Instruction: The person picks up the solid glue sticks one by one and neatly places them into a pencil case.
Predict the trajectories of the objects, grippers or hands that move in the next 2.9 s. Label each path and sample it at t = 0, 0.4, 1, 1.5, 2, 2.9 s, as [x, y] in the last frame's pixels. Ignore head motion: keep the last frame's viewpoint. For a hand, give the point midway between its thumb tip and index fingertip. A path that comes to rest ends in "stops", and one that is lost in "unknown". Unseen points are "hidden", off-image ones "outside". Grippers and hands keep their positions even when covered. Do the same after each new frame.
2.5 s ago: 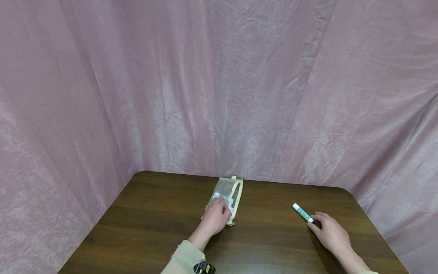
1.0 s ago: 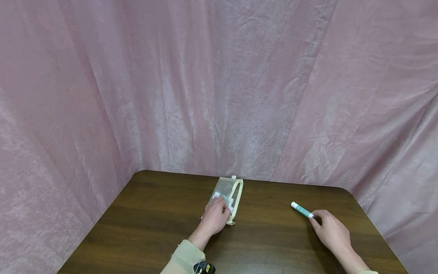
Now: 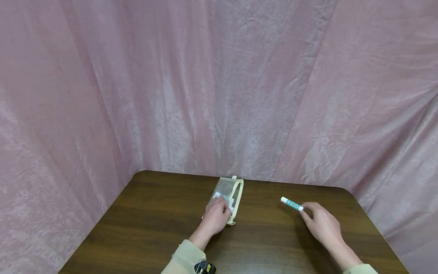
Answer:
white and green glue stick: [292, 204] [286, 202] [276, 201] [269, 198] [259, 197] [244, 197]
right hand: [298, 210] [292, 207] [283, 204] [275, 202] [265, 200] [250, 199]

